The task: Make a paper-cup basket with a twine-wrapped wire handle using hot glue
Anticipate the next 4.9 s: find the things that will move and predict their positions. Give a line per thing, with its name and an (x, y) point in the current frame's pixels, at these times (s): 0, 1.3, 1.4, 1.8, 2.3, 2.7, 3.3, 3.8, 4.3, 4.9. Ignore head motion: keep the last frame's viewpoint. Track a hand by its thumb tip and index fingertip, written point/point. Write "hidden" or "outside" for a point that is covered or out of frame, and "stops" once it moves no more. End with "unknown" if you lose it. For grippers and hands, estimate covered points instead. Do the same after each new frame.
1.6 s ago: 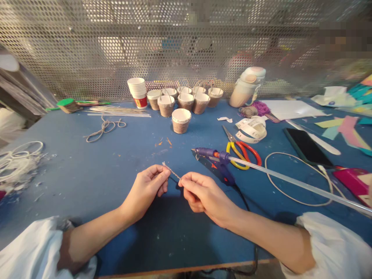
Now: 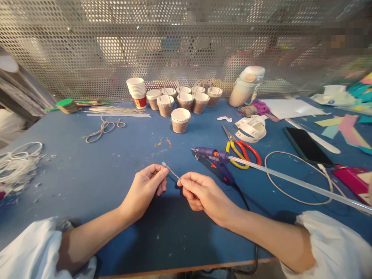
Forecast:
twine-wrapped wire: (175, 174) (173, 176) (173, 176) (174, 176) (174, 175) (174, 178) (186, 203) (185, 197) (174, 190) (176, 207)
left hand: (168, 167)/(166, 178) (168, 167)/(166, 179) (167, 167)/(167, 178) (169, 168)/(167, 177) (170, 170)/(167, 177) (169, 170)/(168, 176) (169, 171)/(167, 180) (169, 168)/(168, 177) (168, 169)/(166, 179) (172, 172)/(171, 184)
right hand: (180, 178)/(181, 187) (178, 181)/(176, 190) (178, 181)/(177, 189) (178, 182)/(178, 188) (179, 180)/(179, 188) (179, 180)/(178, 189) (176, 186)/(177, 197) (176, 184)/(182, 190) (174, 189)/(177, 197) (176, 186)/(177, 188)

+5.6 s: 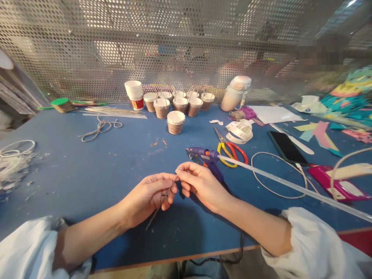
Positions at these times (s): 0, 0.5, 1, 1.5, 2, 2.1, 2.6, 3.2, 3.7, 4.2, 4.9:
twine-wrapped wire: (162, 202) (168, 166) (175, 173) (176, 176) (169, 167) stops
purple hot glue gun: (207, 157) (207, 157) (207, 157) (207, 157) (207, 157) (207, 157) (202, 155) (202, 176) (200, 181) (202, 183) (204, 181)
left hand: (175, 180)/(178, 183) (167, 171)/(169, 170) (175, 174)/(175, 175) (176, 178)/(174, 178) (169, 173)/(167, 173) (169, 173)/(167, 173) (167, 169)/(166, 172) (168, 170)/(168, 173) stops
right hand: (177, 171)/(179, 174) (201, 183)/(202, 187) (173, 183)/(178, 178) (180, 174)/(181, 178) (211, 177)/(216, 184) (217, 173)/(225, 180) (201, 161)/(199, 160) (196, 183)/(204, 187) (195, 186)/(200, 189) stops

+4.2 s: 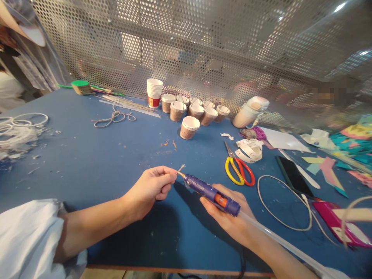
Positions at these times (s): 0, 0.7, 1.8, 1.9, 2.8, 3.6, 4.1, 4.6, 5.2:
twine-wrapped wire: (179, 170) (179, 171) (183, 176) (183, 175) (181, 174) (181, 181) (182, 184) (184, 184) (185, 187)
purple hot glue gun: (212, 195) (214, 193) (210, 162) stops
left hand: (179, 175)/(177, 177) (178, 176)/(175, 178) (183, 180)/(179, 182) (182, 180)/(179, 181) (180, 180)/(177, 181) (184, 182)/(178, 186) (182, 187)/(177, 189) (186, 186)/(181, 193) (185, 190)/(180, 196)
right hand: (203, 197)/(207, 199) (205, 196)/(209, 198) (202, 168)/(202, 167) (202, 168)/(202, 165) (194, 186)/(188, 184) (189, 181)/(185, 184) (190, 183)/(186, 185) (192, 182)/(191, 186) (193, 184)/(192, 188)

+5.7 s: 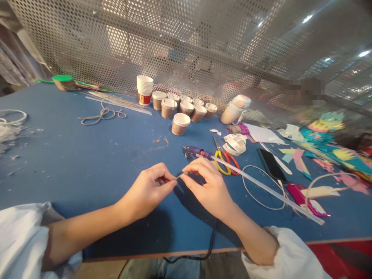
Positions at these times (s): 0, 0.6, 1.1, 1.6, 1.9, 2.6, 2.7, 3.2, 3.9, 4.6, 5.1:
twine-wrapped wire: (178, 177) (178, 173) (179, 179) (178, 174) (177, 171) (174, 167) (175, 168) (178, 170) (179, 175) stops
left hand: (175, 180)/(173, 187) (180, 176)/(171, 183) (183, 183)/(175, 188) (181, 176)/(171, 182) (179, 174)/(169, 181) (175, 171)/(175, 170) (175, 170)/(175, 170) (178, 170)/(176, 175) (170, 177)/(173, 176) (172, 175)/(176, 176) (175, 176)/(177, 181)
right hand: (184, 174)/(185, 175) (190, 171)/(188, 161) (182, 173)/(181, 165) (191, 166)/(185, 161) (192, 168)/(188, 161) (194, 167)/(190, 163) (193, 167)/(190, 165) (189, 172)/(179, 168) (181, 174)/(182, 171) (185, 176)/(180, 176) (185, 172)/(186, 178)

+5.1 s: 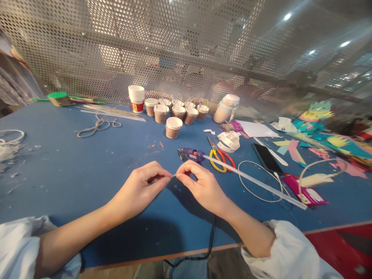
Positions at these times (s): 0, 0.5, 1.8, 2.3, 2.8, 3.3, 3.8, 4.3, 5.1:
twine-wrapped wire: (173, 175) (173, 176) (174, 176) (173, 177) (174, 177) (174, 180) (167, 171) (165, 167) (148, 162)
purple hot glue gun: (194, 156) (194, 156) (194, 156) (194, 156) (194, 156) (194, 156) (194, 156) (190, 154) (195, 178)
left hand: (169, 178)/(172, 183) (171, 177)/(172, 182) (174, 177)/(171, 186) (175, 178)/(171, 185) (172, 177)/(175, 178) (173, 183)/(176, 184) (169, 171)/(170, 170) (169, 169)/(168, 167) (162, 161)/(162, 162)
right hand: (178, 173)/(180, 179) (179, 175)/(179, 180) (188, 171)/(181, 171) (179, 176)/(176, 175) (182, 175)/(179, 178) (177, 176)/(180, 181) (194, 175)/(202, 185) (185, 165)/(188, 163) (185, 181)/(191, 184)

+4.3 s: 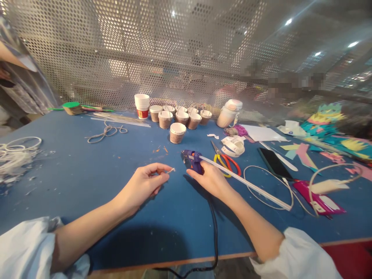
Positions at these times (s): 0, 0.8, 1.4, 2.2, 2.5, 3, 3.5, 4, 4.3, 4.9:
twine-wrapped wire: (169, 171) (152, 167) (154, 169) (164, 165) (166, 166) (164, 165) (165, 165) (169, 170) (170, 172) (174, 181)
purple hot glue gun: (194, 159) (198, 182) (196, 186) (194, 185) (197, 181) (197, 183) (198, 183) (198, 165) (194, 165) (194, 165)
left hand: (173, 174)/(172, 171) (166, 165)/(166, 166) (167, 166)/(167, 169) (166, 165)/(166, 170) (166, 164)/(166, 169) (165, 165)/(165, 170) (166, 164)/(166, 170) (170, 168)/(169, 173) (172, 170)/(170, 175) (175, 180)/(173, 184)
right hand: (188, 169)/(192, 167) (189, 185)/(195, 188) (188, 186)/(195, 190) (187, 188)/(193, 191) (188, 184)/(195, 188) (188, 186)/(196, 190) (188, 186)/(196, 190) (189, 169)/(194, 172) (189, 168)/(191, 166) (193, 187)/(190, 185)

